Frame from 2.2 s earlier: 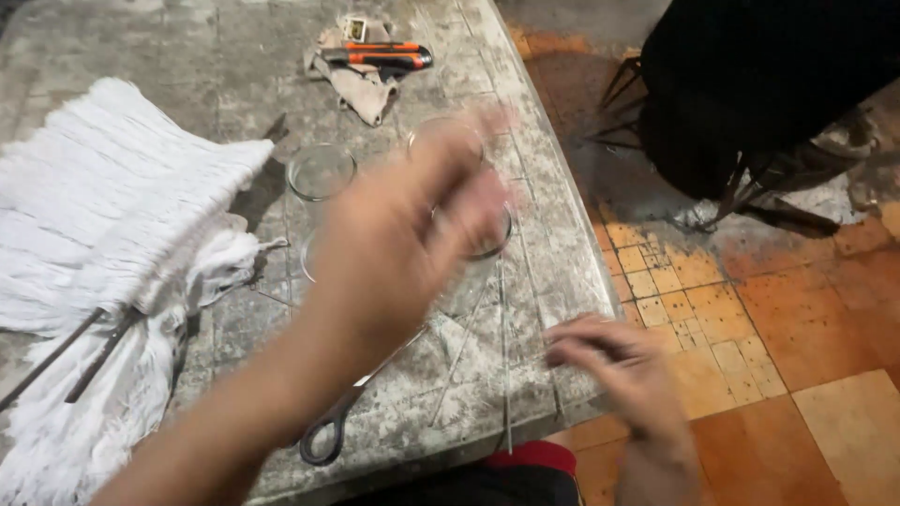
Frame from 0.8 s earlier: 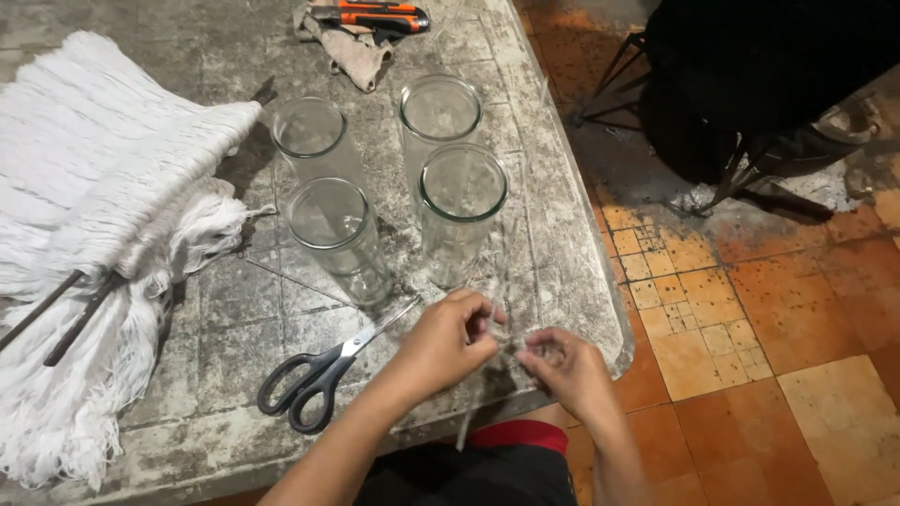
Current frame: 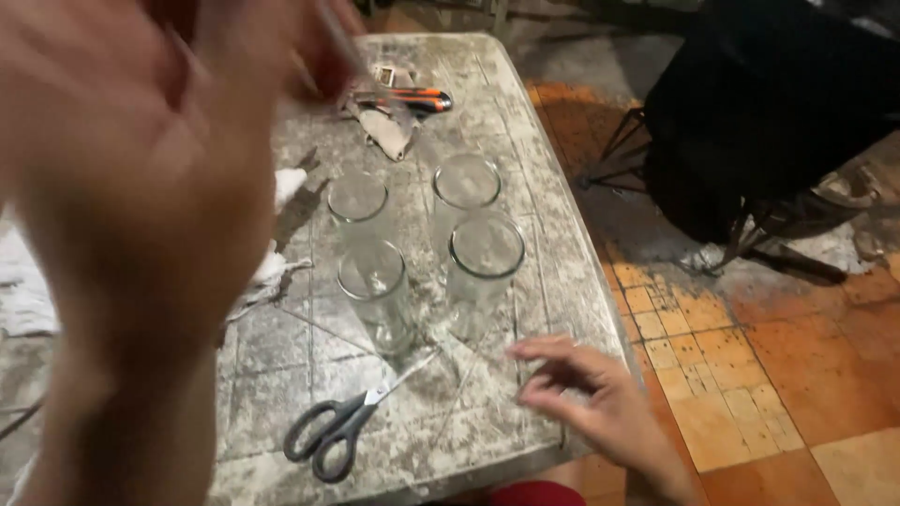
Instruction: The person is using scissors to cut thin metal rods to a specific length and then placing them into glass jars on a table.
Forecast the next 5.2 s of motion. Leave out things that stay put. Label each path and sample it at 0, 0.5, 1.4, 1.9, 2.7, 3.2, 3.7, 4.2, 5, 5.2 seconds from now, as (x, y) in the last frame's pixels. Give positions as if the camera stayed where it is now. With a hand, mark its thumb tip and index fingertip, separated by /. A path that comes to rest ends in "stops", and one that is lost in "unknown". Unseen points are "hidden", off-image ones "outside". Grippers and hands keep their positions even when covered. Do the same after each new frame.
long thin grey rod: (368, 82) (469, 60) (372, 94) (409, 228) (444, 356) (547, 377) (599, 353) (548, 355) (555, 335) (556, 331)
short thin grey rod: (456, 401) (456, 401) (456, 401) (456, 401) (487, 386) (576, 449) (575, 414) (526, 424) (539, 405) (541, 401)
left hand: (386, 114)/(409, 58) (472, 89)/(463, 85) (469, 174)/(491, 153) unknown
right hand: (524, 393)/(513, 355) (498, 164)/(504, 126) (558, 252)/(558, 252) (460, 368)/(487, 364) (486, 409)/(492, 403) (582, 447)/(572, 417) (571, 435)/(566, 406) (526, 421)/(519, 392) (533, 433)/(526, 398) (532, 433)/(525, 401)

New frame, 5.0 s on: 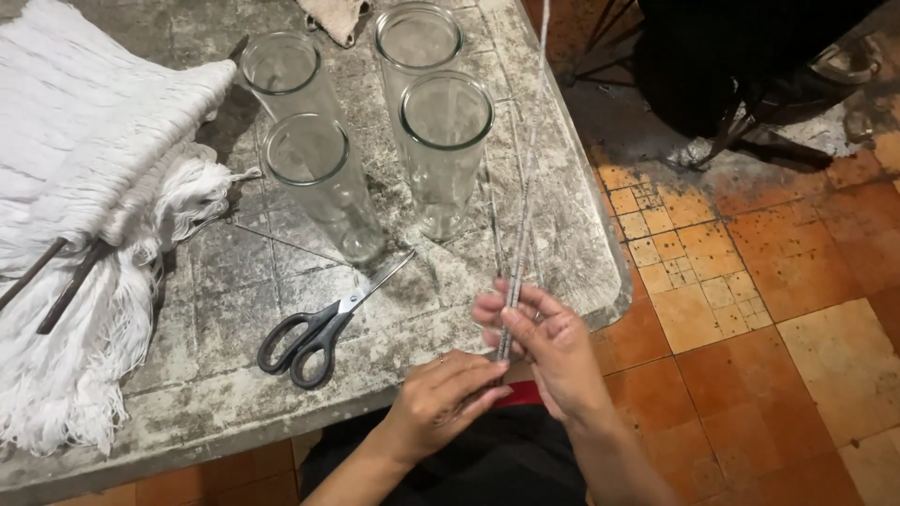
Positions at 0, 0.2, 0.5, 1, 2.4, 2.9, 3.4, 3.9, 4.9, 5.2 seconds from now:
long thin grey rod: (526, 211) (527, 207) (529, 194) (533, 214) (509, 307) (486, 315) (476, 317) (470, 319) (477, 334) (502, 333)
short thin grey rod: (512, 288) (514, 283) (518, 274) (523, 291) (546, 372) (526, 378) (520, 379) (515, 380) (510, 377) (502, 351)
left hand: (507, 394)/(507, 367) (511, 385)/(511, 359) (514, 385)/(514, 362) (518, 388)/(511, 362) (462, 261)/(469, 277) (470, 327)/(457, 327) (458, 305)/(434, 325) (445, 309)/(421, 321) (430, 296)/(420, 311) (372, 318)/(370, 294)
right hand: (505, 315)/(498, 284) (506, 316)/(498, 287) (507, 319)/(499, 289) (515, 319)/(504, 290) (576, 423)/(551, 404) (563, 424)/(536, 410) (556, 424)/(529, 409) (553, 423)/(527, 409) (518, 416)/(504, 397) (504, 393)/(499, 374)

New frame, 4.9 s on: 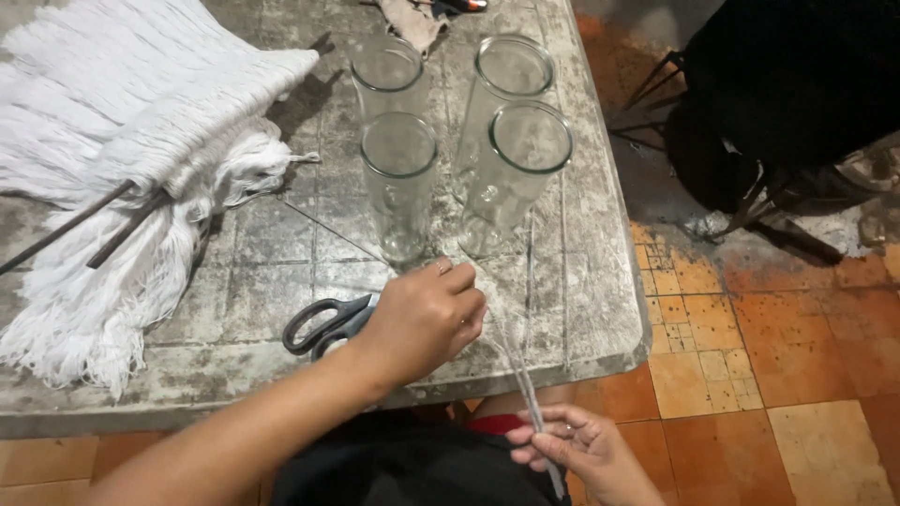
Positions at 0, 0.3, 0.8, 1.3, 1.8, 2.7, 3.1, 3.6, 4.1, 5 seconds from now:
black-handled scissors: (345, 320) (345, 320) (328, 340) (400, 367) (394, 364) (345, 332) stops
long thin grey rod: (509, 351) (528, 356) (522, 319) (483, 341) (489, 348) (515, 343) (509, 368) outside (532, 138) (527, 148)
short thin grey rod: (532, 401) (529, 374) (531, 340) (505, 363) (511, 368) (513, 364) (524, 355) (511, 320) (482, 325) (474, 317)
left hand: (477, 304)/(465, 316) (417, 313)/(423, 290) (299, 380)/(307, 362) (373, 413)/(385, 404) (368, 404)/(393, 390) (431, 325)/(445, 316) (481, 387)/(512, 390) (415, 54)/(410, 51) (551, 129)/(549, 127) (522, 145)/(539, 129)
right hand: (531, 442)/(518, 421) (521, 415)/(516, 397) (545, 391)/(547, 365) (534, 411)/(530, 380) (542, 413)/(534, 379) (511, 385)/(500, 370) (521, 351)/(511, 334) (503, 349)/(502, 351) (506, 364)/(523, 366) (489, 346)/(501, 330)

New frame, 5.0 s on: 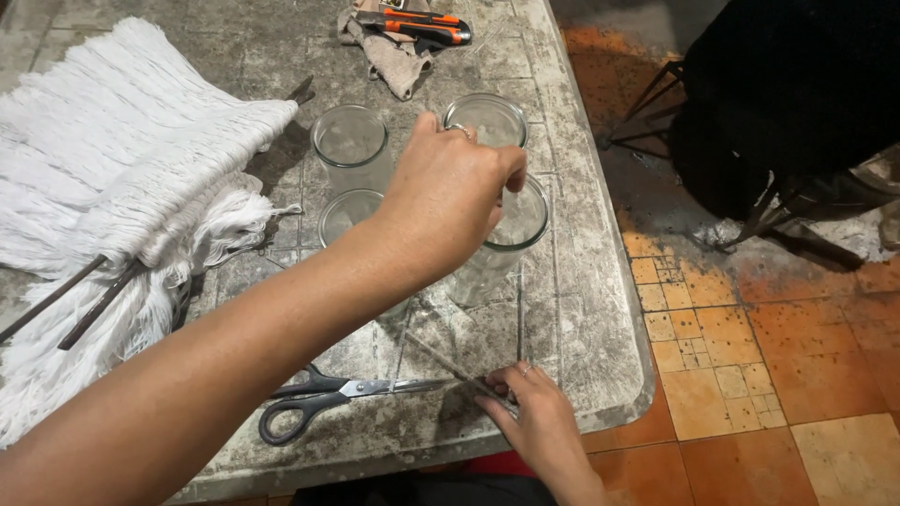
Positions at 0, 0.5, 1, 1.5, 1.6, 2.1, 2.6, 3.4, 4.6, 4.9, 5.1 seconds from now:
long thin grey rod: (501, 211) (503, 200) (497, 214) (489, 232) (489, 232) (490, 228) (486, 240) (437, 377) (478, 347) stops
short thin grey rod: (461, 372) (461, 372) (457, 371) (461, 367) (461, 367) (456, 372) (476, 378) (545, 424) (500, 347) stops
thin grey rod piece: (276, 263) (276, 263) (276, 263) (276, 263) (276, 263) (276, 263) (276, 263) (276, 263) (276, 263) (276, 263) (266, 320)
thin grey rod piece: (401, 344) (401, 344) (401, 344) (401, 344) (401, 344) (401, 344) (401, 344) (401, 344) (435, 367) (444, 373) (429, 348)
left hand: (495, 207)/(512, 191) (506, 210)/(522, 185) (494, 212)/(510, 198) (506, 226)/(505, 212) (503, 225)/(503, 213) (477, 194)/(504, 209) (497, 207)/(508, 211) (441, 322)/(470, 313) (425, 380)/(438, 362) (311, 319)/(328, 293) (316, 322)/(323, 314)
right hand: (478, 404)/(490, 386) (478, 400)/(490, 386) (474, 407)/(487, 390) (475, 408)/(486, 393) (475, 408)/(488, 393) (480, 403)/(488, 397) (495, 407)/(493, 397) (547, 423)/(535, 416) (507, 349)/(510, 328) (459, 385)/(455, 383) (417, 381)/(425, 373)

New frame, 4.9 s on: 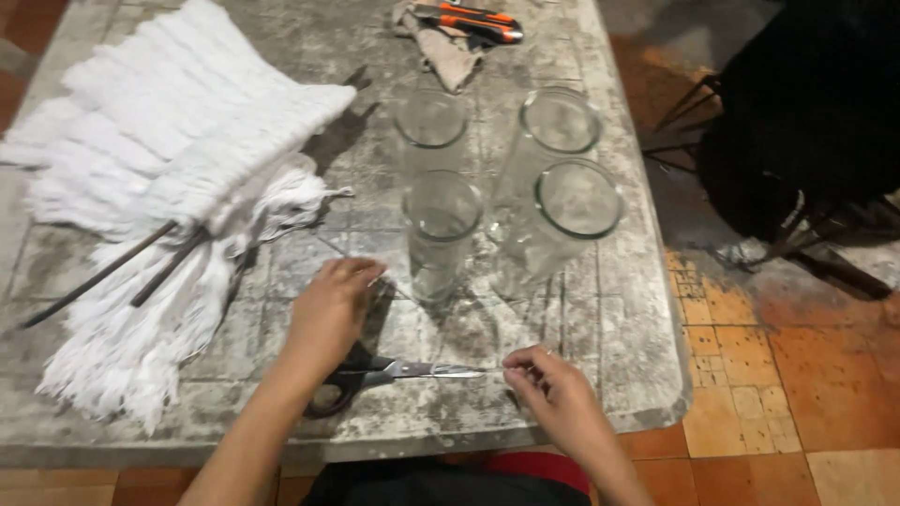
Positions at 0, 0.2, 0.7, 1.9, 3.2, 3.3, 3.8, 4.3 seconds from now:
black-handled scissors: (377, 371) (377, 371) (377, 371) (377, 371) (373, 394) (383, 403) (390, 406) (403, 405)
thin grey rod piece: (394, 290) (348, 288) (322, 317) (343, 438) (240, 341) (250, 352) (288, 350) (322, 348)
thin grey rod piece: (501, 358) (488, 334) (494, 331) (415, 395) (278, 316) (289, 325) (311, 334) (334, 345)
left hand: (364, 298)/(381, 274) (367, 303)/(373, 295) (337, 333)/(361, 308) (379, 437)/(395, 410) (276, 340)/(279, 311) (286, 345)/(290, 315) (331, 343)/(315, 300) (559, 364)/(567, 354)
right hand: (509, 373)/(504, 370) (467, 366)/(473, 359) (478, 358)/(485, 326) (410, 429)/(418, 417) (405, 394)/(394, 374) (419, 397)/(404, 383) (438, 393)/(425, 378) (603, 347)/(621, 345)

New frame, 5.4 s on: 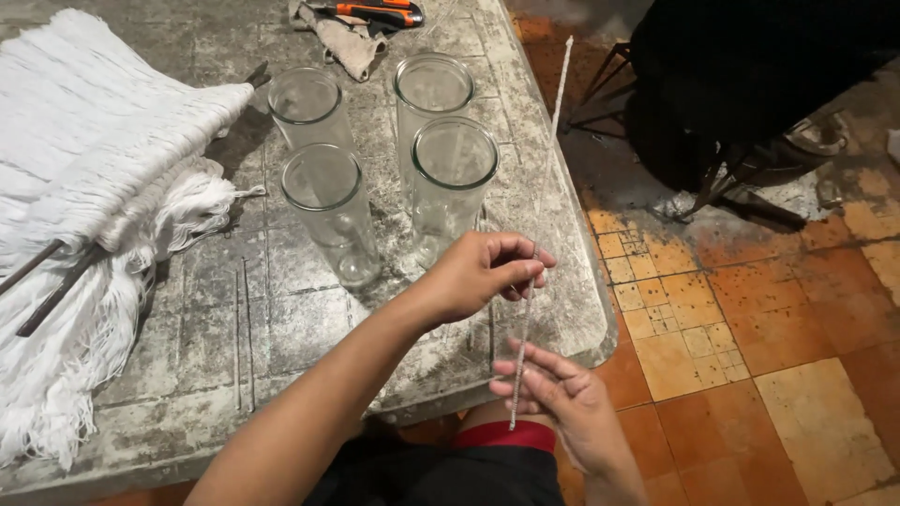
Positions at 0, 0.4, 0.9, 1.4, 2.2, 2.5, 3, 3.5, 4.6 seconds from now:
long thin rod with white tip: (539, 239) (542, 227) (498, 260) (351, 214) (314, 75) (278, 84) (268, 87) (269, 89) (277, 36)
left hand: (540, 270)/(551, 269) (536, 262)/(553, 251) (511, 239)/(532, 228) (333, 168)/(352, 117) (312, 131)/(301, 141) (316, 149)/(306, 162) (301, 150)/(295, 162) (303, 149)/(293, 165) (319, 215)/(336, 158)
right hand: (525, 378)/(513, 342) (505, 388)/(496, 357) (478, 402)/(471, 383) (382, 361)/(368, 332) (291, 75)/(289, 1) (219, 40)/(223, 42) (208, 36)/(235, 66) (210, 36)/(232, 62) (248, 49)/(261, 46)

